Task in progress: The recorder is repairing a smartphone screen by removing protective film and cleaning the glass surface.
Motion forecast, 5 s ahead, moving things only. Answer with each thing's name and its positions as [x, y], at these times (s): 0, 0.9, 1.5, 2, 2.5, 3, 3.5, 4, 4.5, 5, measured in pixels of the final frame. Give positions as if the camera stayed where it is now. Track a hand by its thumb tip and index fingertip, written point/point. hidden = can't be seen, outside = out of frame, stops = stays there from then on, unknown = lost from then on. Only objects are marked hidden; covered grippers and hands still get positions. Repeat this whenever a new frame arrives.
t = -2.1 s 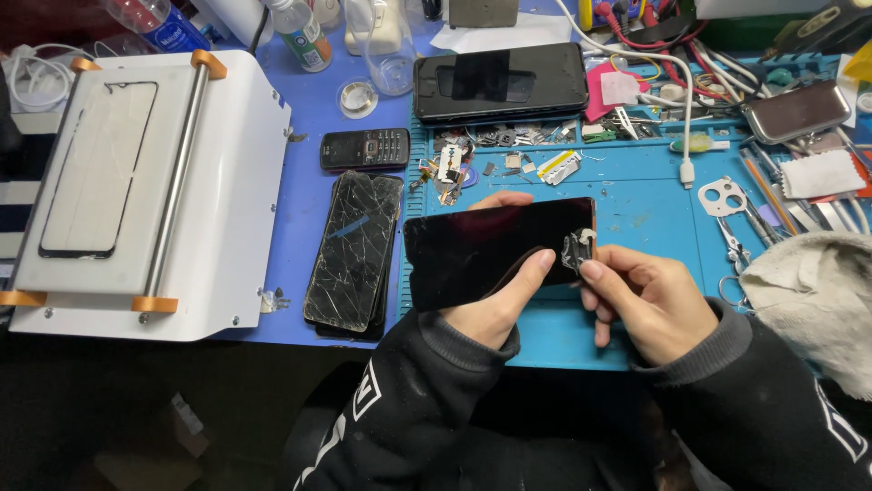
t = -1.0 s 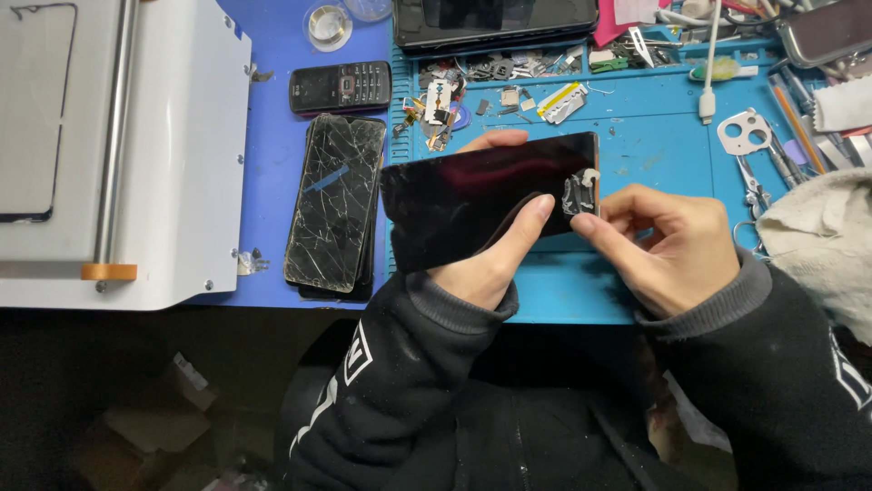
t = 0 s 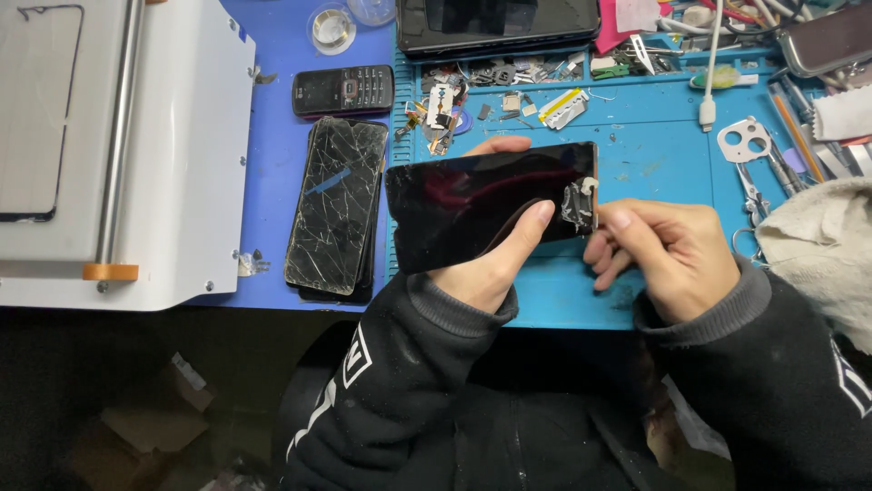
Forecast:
black smartphone screen panel: [492, 205] [498, 210] [496, 209] [495, 208] [500, 211] [507, 211] [511, 215] [519, 219] stops
crumpled wad of adhesive film: [578, 202] [582, 202] [583, 206] [581, 204] [585, 204] [589, 204] [592, 204] [600, 203] stops
left hand: [550, 210]/[530, 145] [551, 213]/[533, 147] [551, 216]/[534, 148] [551, 214]/[534, 148] [555, 216]/[535, 149] [549, 212]/[544, 150] [553, 219]/[554, 154] [560, 225]/[555, 166] [562, 222]/[556, 158] [560, 226]/[557, 169]

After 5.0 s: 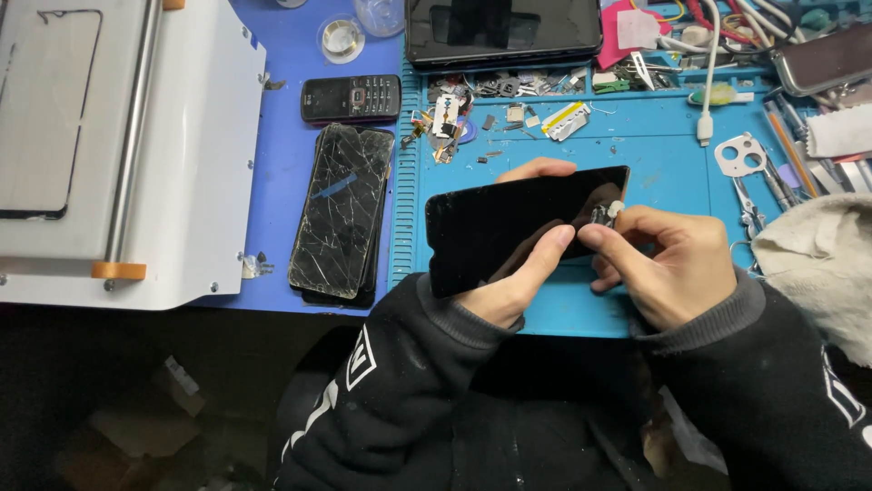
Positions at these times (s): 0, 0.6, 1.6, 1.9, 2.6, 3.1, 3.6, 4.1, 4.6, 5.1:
right hand: [592, 235]/[597, 245] [588, 235]/[589, 236] [595, 233]/[592, 192] [609, 226]/[594, 187] [587, 232]/[590, 168] [604, 226]/[596, 179] [598, 225]/[591, 178] [596, 228]/[589, 177] [596, 229]/[592, 178] [591, 236]/[592, 172]

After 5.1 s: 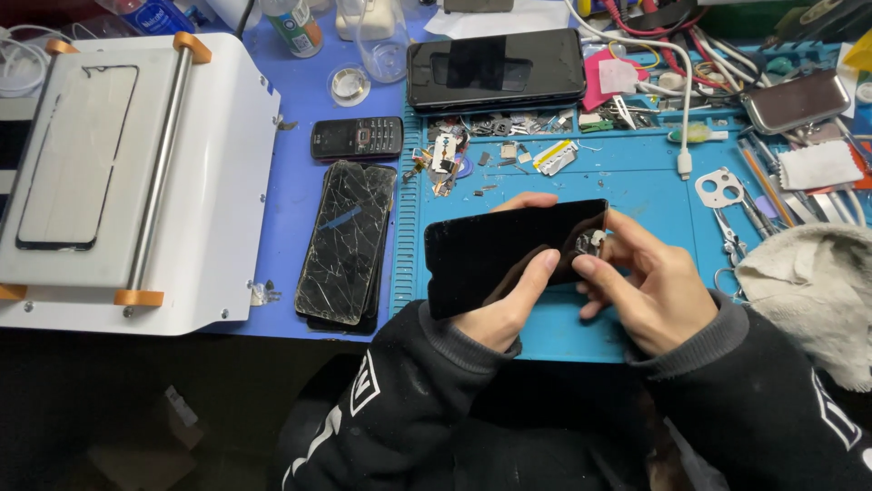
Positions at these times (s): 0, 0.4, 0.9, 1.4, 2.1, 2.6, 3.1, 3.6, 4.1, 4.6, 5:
left hand: [550, 256]/[551, 204] [546, 257]/[543, 202] [550, 260]/[549, 205] [551, 260]/[551, 208] [543, 256]/[536, 200] [538, 251]/[530, 198] [540, 250]/[532, 197] [540, 253]/[535, 198] [543, 257]/[539, 206] [543, 257]/[536, 203] [541, 254]/[532, 198]
right hand: [583, 269]/[582, 209] [597, 263]/[581, 212] [594, 268]/[585, 215] [586, 269]/[580, 213] [580, 264]/[582, 259] [592, 259]/[580, 251] [597, 256]/[581, 259] [591, 260]/[578, 255] [582, 268]/[579, 268] [592, 259]/[578, 266] [605, 256]/[583, 264]

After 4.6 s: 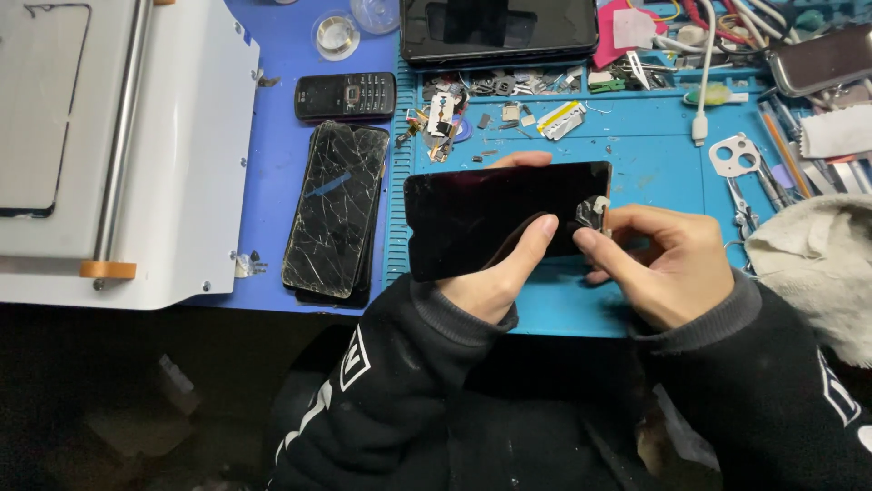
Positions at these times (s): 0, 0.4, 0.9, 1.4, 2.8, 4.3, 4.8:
black smartphone screen panel: [508, 220] [503, 216] [505, 217] [508, 218] [505, 217] [521, 225] [526, 233]
crumpled wad of adhesive film: [591, 213] [587, 208] [587, 207] [589, 210] [589, 210] [603, 219] [607, 224]
left hand: [552, 223]/[546, 163] [548, 220]/[541, 158] [544, 220]/[539, 162] [547, 224]/[546, 162] [549, 222]/[546, 161] [556, 220]/[564, 171] [563, 233]/[574, 179]
right hand: [601, 226]/[585, 233] [615, 223]/[590, 231] [597, 232]/[583, 236] [595, 233]/[584, 240] [603, 223]/[588, 242] [586, 232]/[570, 221] [589, 230]/[578, 211]

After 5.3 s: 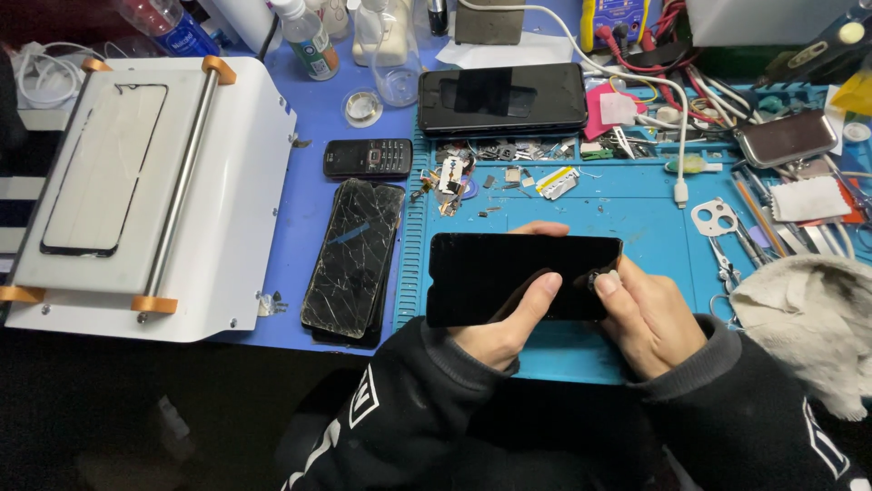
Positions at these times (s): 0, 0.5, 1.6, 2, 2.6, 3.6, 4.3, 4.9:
black smartphone screen panel: [523, 280] [522, 272] [525, 254] [524, 263] [525, 261] [524, 270] stops
crumpled wad of adhesive film: [599, 278] [607, 274] [610, 260] [606, 266] [609, 267] [617, 266] [609, 263] [610, 264]
left hand: [555, 278]/[561, 234] [554, 270]/[562, 229] [559, 252]/[566, 211] [557, 262]/[560, 217] [558, 258]/[562, 214] stops
right hand: [601, 277]/[579, 260] [599, 271]/[578, 253] [602, 264]/[588, 245] [593, 270]/[582, 246] [602, 271]/[584, 254] [593, 267]/[586, 263] [589, 263]/[576, 248] [585, 265]/[577, 264]

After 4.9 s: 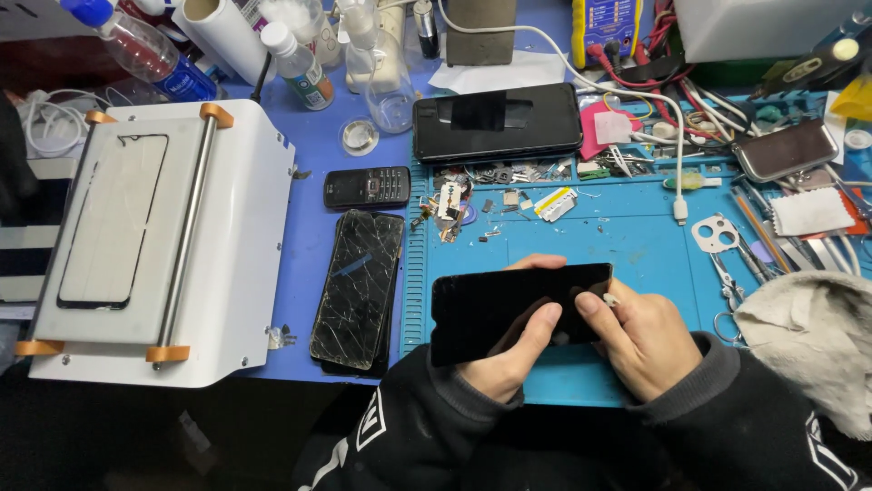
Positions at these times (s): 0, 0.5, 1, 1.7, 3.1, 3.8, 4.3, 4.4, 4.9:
crumpled wad of adhesive film: [609, 300] [618, 302] [612, 308] [605, 315] hidden [608, 318] stops
right hand: [584, 303]/[578, 299] [601, 299]/[580, 285] [606, 306]/[580, 280] [609, 300]/[580, 278] [597, 308]/[574, 290] [622, 303]/[578, 291] [610, 310]/[577, 281] [615, 312]/[578, 284] [614, 290]/[579, 285]

